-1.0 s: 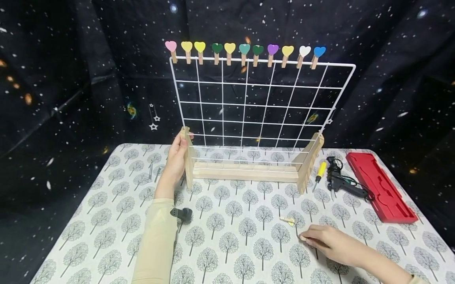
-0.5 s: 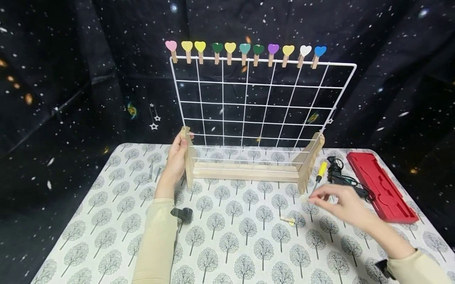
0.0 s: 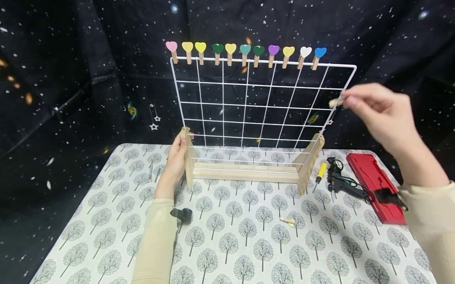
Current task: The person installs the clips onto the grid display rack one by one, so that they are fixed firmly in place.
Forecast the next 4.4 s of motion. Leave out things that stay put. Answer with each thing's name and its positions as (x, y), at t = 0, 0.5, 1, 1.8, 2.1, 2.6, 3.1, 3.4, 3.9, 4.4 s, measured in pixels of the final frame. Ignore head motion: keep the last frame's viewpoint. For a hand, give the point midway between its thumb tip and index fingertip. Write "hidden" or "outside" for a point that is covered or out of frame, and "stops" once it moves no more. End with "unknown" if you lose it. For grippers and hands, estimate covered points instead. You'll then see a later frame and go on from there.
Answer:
wooden clip with orange heart: (337, 102) (346, 52) (337, 60) (335, 62) (335, 62) (338, 59) stops
right hand: (338, 103) (347, 44) (335, 50) (332, 54) (331, 54) (328, 100) (286, 208) (281, 221) stops

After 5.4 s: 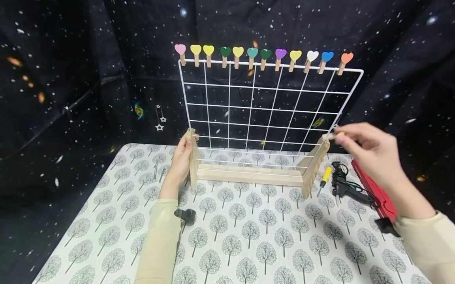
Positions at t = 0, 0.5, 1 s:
wooden clip with yellow heart: (330, 136) (371, 60) (365, 61)
right hand: (332, 136) (374, 52) (366, 50)

